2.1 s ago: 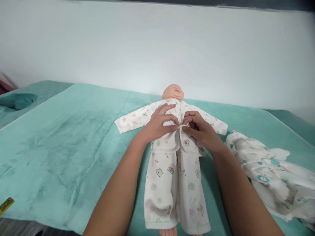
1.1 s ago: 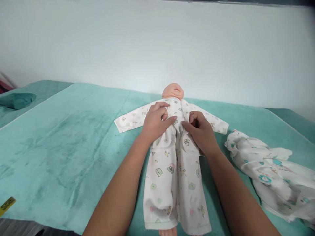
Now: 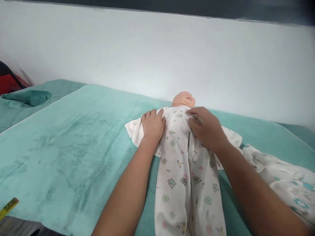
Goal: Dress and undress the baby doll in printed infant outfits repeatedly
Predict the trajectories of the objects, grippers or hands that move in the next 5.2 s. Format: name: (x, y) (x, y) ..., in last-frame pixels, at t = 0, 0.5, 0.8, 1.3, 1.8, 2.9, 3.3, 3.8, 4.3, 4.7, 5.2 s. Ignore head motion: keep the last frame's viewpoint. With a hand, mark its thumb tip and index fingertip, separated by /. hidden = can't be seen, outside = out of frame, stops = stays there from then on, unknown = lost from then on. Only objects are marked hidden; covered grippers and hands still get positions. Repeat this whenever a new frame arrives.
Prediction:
baby doll: (182, 126) (182, 125) (191, 124) (186, 125) (188, 122) (188, 122) (184, 120) (180, 124) (173, 119) (181, 127) (181, 127)
baby shirt with green and pink print: (143, 132) (154, 137) (158, 136) (156, 135) (157, 136) (153, 133) (219, 148) (211, 144) (214, 148) stops
baby pants with green and pink print: (187, 176) (187, 176) (187, 176) (187, 176) (187, 176) (187, 176) (187, 176) (187, 176) (187, 176) (183, 170) (185, 177)
left hand: (163, 118)/(164, 112) (150, 115)/(152, 117) (148, 116)/(152, 111) (147, 119)/(149, 115) (153, 122)/(155, 107) (205, 130)/(206, 123) (213, 129)/(210, 126) (200, 115)/(200, 114) (202, 119)/(202, 118) (177, 116)/(171, 109) (177, 119)/(171, 121)
right hand: (192, 120)/(186, 113) (157, 122)/(160, 119) (169, 112)/(174, 108) (167, 107)/(165, 104) (210, 128)/(204, 119) (210, 126)/(207, 118) (215, 121)/(213, 118) (225, 128)/(224, 122) (239, 122)/(240, 119) (193, 123)/(190, 114) (189, 125)/(192, 125)

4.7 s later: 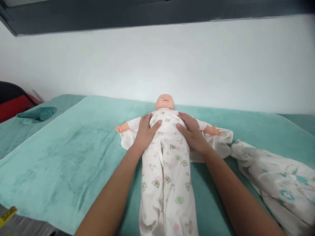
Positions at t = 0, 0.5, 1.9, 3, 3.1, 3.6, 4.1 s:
baby pants with green and pink print: (166, 172) (171, 178) (171, 185) (172, 194) (172, 193) (173, 227) outside
left hand: (161, 121)/(157, 114) (162, 124)/(158, 126) (153, 178)/(147, 174) outside/(156, 207) outside/(157, 201) outside unknown
right hand: (177, 125)/(176, 117) (174, 128)/(178, 128) (182, 183)/(188, 179) outside/(194, 209) outside/(189, 213) outside unknown

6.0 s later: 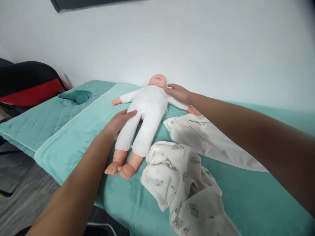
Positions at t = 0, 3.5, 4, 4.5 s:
baby doll: (149, 105) (162, 105) stops
right hand: (165, 88)/(166, 91) outside unknown

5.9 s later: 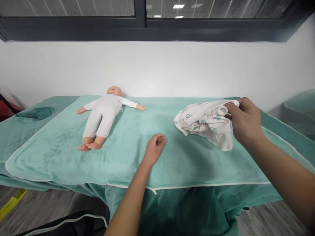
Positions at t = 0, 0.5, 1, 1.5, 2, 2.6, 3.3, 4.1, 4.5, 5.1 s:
baby shirt with teal print: (192, 119) (177, 136) (166, 141) (159, 134) (161, 137) (162, 139) (166, 140) (166, 138) (163, 135) (175, 123)
baby pants with teal print: (218, 125) (197, 140) (181, 141) (212, 138) (239, 136) (241, 145) stops
left hand: (166, 141)/(165, 137) (169, 142)/(166, 132) (161, 136)/(164, 139) (142, 132)/(145, 130) (139, 133)/(145, 129) (152, 134)/(150, 128) (154, 128)/(157, 127) (153, 128)/(158, 126) (143, 115)/(150, 112) (133, 105)/(136, 102)
right hand: (225, 107)/(225, 111) (191, 121)/(190, 118) (175, 140)/(176, 136) unknown

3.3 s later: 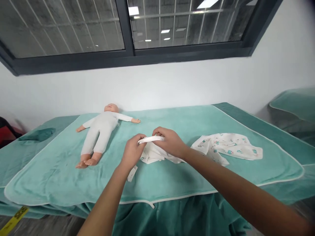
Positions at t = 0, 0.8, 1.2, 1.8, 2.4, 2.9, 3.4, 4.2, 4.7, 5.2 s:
baby shirt with teal print: (157, 151) (156, 149) (150, 147) (164, 134) (161, 139) (158, 137) (161, 137) (160, 135) stops
left hand: (145, 141)/(148, 140) (143, 141)/(147, 139) (132, 131)/(138, 128) (126, 121)/(129, 119) (147, 130)/(147, 125) (144, 129)/(148, 126) (152, 130)/(152, 127) (148, 130)/(148, 126) (145, 128)/(143, 122) (144, 127)/(145, 123)
right hand: (154, 140)/(154, 137) (168, 143)/(167, 135) (159, 131)/(166, 131) (193, 119)/(190, 115) (158, 130)/(159, 125) (159, 126)/(159, 122) (154, 127)/(155, 123) (165, 125)/(168, 120) (162, 124)/(164, 118) (163, 124)/(161, 120)

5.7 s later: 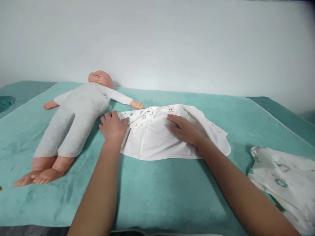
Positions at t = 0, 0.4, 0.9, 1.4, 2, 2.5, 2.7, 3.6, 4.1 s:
left hand: (127, 119)/(120, 114) (116, 116)/(116, 110) (121, 119)/(124, 110) (158, 133)/(164, 135) (210, 161)/(205, 150) (220, 160)/(222, 155) (208, 165)/(220, 161) (164, 166)/(174, 157) (141, 164)/(148, 163)
right hand: (169, 126)/(166, 120) (160, 127)/(159, 118) (149, 117)/(149, 114) (201, 115)/(199, 113) (221, 119)/(222, 122) (228, 112)/(230, 109) (222, 113)/(224, 107) (209, 162)/(205, 162) (208, 162)/(205, 161)

